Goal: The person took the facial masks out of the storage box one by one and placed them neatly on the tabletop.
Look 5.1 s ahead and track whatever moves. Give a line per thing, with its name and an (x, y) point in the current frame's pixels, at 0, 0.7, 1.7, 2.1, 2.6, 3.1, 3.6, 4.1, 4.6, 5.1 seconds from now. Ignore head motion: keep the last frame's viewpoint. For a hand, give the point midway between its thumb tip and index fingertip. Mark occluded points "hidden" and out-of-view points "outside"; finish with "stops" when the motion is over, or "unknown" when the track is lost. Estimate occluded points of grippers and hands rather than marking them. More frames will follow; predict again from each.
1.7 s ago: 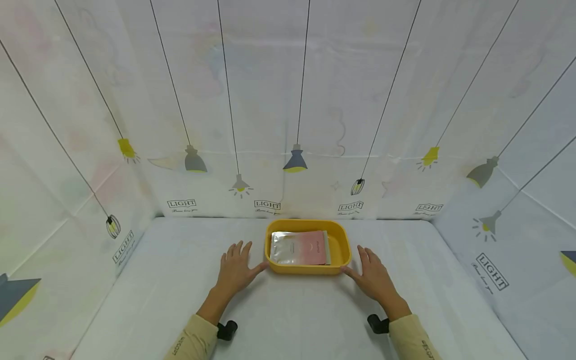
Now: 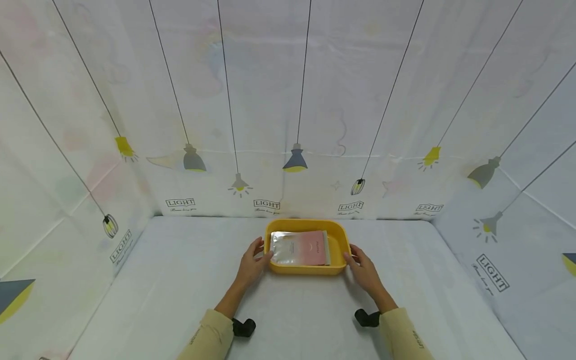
yellow plastic storage box: (308, 247) (307, 247) (283, 249) (269, 249) (257, 250) stops
pink and silver facial mask packet: (298, 248) (298, 248) (276, 250) (261, 250) (249, 251) stops
left hand: (274, 243) (276, 244) (252, 248) (237, 248) (224, 249) stops
right hand: (352, 247) (352, 249) (329, 249) (314, 249) (302, 250) (302, 250) (305, 251) (308, 241) (301, 230) (288, 233)

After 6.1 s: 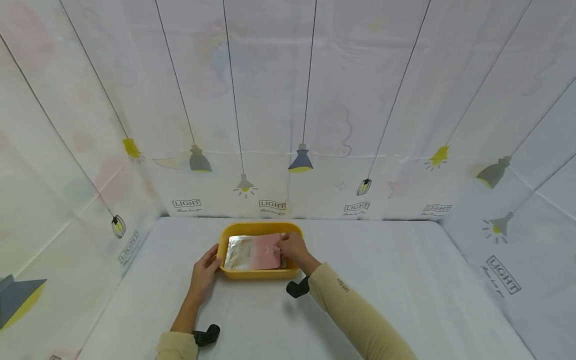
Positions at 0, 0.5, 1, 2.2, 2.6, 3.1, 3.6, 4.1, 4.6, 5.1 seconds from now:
pink and silver facial mask packet: (254, 252) (253, 250) (254, 248) (280, 232) (294, 230) (316, 227) (333, 230) (333, 240) stops
right hand: (286, 242) (279, 246) (281, 241) (301, 221) (316, 219) (340, 217) (358, 220) (356, 232) (358, 242) (357, 235)

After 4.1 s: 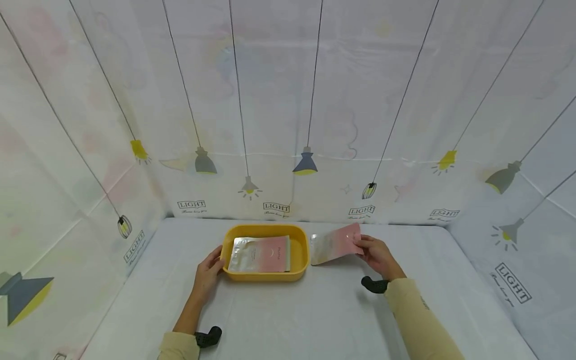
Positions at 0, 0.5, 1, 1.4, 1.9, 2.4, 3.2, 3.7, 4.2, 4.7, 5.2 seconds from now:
pink and silver facial mask packet: (258, 255) (258, 255) (258, 255) (258, 255) (258, 255) (258, 255) (257, 250) (257, 248) (255, 244) (265, 233) (295, 219)
right hand: (360, 235) (362, 246) (362, 239) (345, 227) (309, 224) (292, 238) (288, 246) (282, 245) (282, 238) (293, 227) (322, 216)

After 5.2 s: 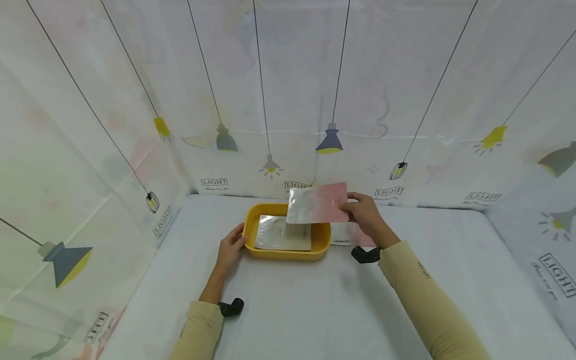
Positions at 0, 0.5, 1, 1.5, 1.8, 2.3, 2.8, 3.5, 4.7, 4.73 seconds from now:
pink and silver facial mask packet: (318, 204) (360, 198) (394, 204) (413, 219) (416, 228) (413, 237) stops
right hand: (345, 200) (389, 195) (423, 203) (442, 216) (444, 224) (447, 237) (445, 235) (420, 212) (338, 204) (336, 205)

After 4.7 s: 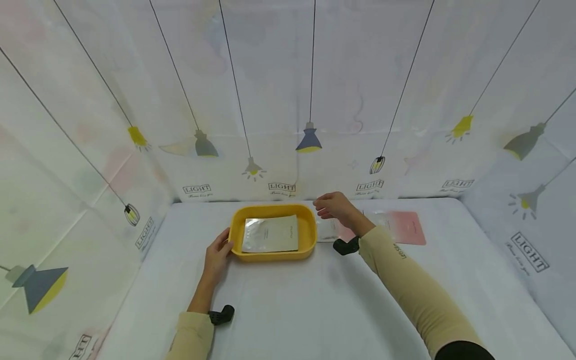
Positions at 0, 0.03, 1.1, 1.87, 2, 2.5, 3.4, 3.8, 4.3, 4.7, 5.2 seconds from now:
cream facial mask packet: (270, 234) (270, 234) (270, 233) (265, 233) (264, 234) (265, 229) (303, 215) (319, 217) (335, 223) (345, 234) (353, 246)
right hand: (321, 202) (320, 203) (299, 226) (292, 229) (290, 228) (289, 220) (333, 207) (350, 210) (366, 216) (374, 225) (382, 236)

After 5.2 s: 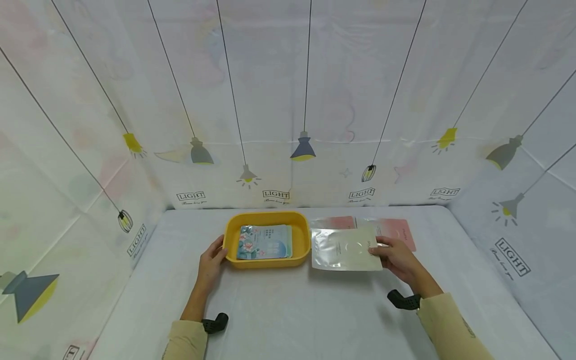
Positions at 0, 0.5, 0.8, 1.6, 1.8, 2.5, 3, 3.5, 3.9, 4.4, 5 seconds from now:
cream facial mask packet: (346, 249) (346, 262) (342, 268) (338, 272) stops
right hand: (374, 241) (372, 250) (366, 256) (372, 262) (372, 255) (344, 228) (322, 220) (304, 220) (294, 224) (290, 233) (285, 236)

